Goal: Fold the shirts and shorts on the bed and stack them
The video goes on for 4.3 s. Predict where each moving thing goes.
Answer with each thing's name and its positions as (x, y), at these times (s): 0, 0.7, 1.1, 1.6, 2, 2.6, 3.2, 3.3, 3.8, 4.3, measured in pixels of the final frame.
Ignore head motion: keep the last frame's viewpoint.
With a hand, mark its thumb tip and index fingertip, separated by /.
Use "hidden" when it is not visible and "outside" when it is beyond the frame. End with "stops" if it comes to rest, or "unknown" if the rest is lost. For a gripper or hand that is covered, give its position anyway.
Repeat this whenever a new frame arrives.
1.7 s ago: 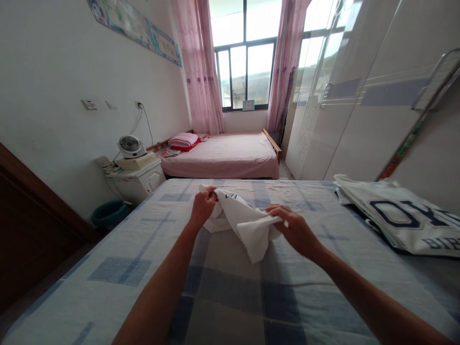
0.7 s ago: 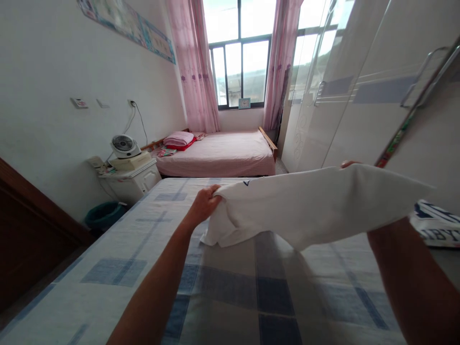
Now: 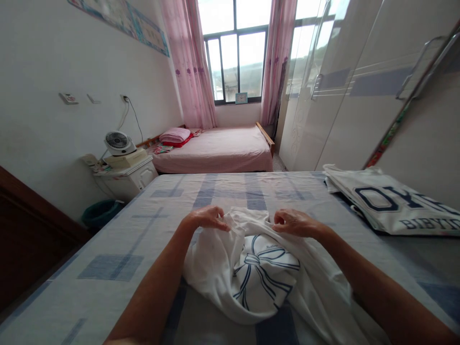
white T-shirt with bow print: (262, 268) (276, 247) (279, 247) (263, 237) (252, 229) (263, 212) (262, 244) (263, 244) (253, 218) (239, 214)
left hand: (227, 230)/(224, 223) (222, 203)/(225, 206) (238, 219)/(236, 223) unknown
right hand: (274, 227)/(277, 228) (298, 194)/(296, 197) (288, 209)/(285, 211) (264, 161)/(262, 153) (288, 237)/(279, 214) (314, 189)/(313, 189) (317, 222)/(313, 218) (317, 223)/(314, 223) (331, 162)/(333, 163) (294, 198)/(292, 192)

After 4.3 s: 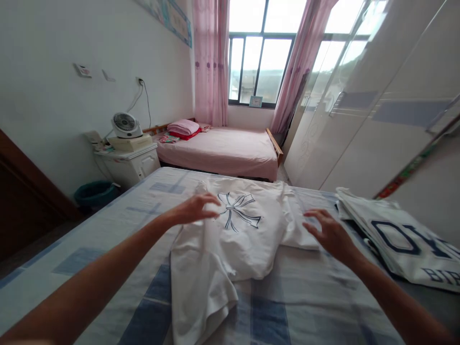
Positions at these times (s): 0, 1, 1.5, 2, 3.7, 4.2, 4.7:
white T-shirt with bow print: (244, 228) (270, 270) (265, 269) (265, 266) (261, 215) (261, 222) (261, 226)
left hand: (217, 213)/(222, 205) (197, 220)/(195, 225) (200, 201)/(196, 204) (198, 200)/(192, 192) (194, 212)/(196, 200) (193, 218)/(198, 204) (189, 235)/(197, 223)
right hand: (306, 219)/(304, 212) (372, 257)/(367, 258) (307, 212)/(311, 216) (315, 202)/(319, 202) (334, 231)/(332, 223) (345, 238)/(340, 229) (346, 246)/(339, 240)

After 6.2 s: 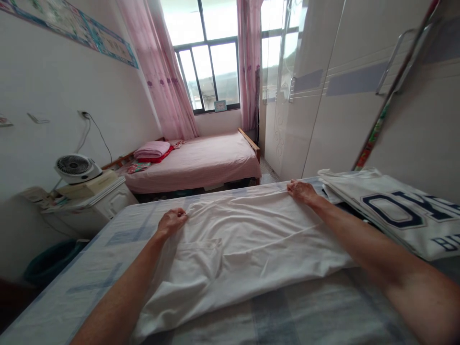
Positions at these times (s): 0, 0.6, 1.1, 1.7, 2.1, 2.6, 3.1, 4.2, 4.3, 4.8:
white T-shirt with bow print: (252, 249) (244, 245) (259, 235) (252, 245) (254, 236) (262, 233) (258, 233) (252, 236) stops
left hand: (186, 216)/(186, 217) (209, 225)/(211, 212) (190, 241)/(194, 230) (175, 330)/(188, 290) (177, 293)/(186, 273) (183, 250)/(187, 235) (178, 245)/(183, 231) (174, 255)/(181, 252) (173, 257)/(179, 255) (168, 262)/(177, 263)
right hand: (289, 189)/(289, 192) (262, 208)/(260, 195) (310, 208)/(311, 199) (243, 284)/(230, 256) (233, 258)/(230, 248) (226, 244)/(221, 245) (222, 241)/(221, 243) (225, 251)/(218, 249) (218, 259)/(212, 253) (212, 261)/(216, 267)

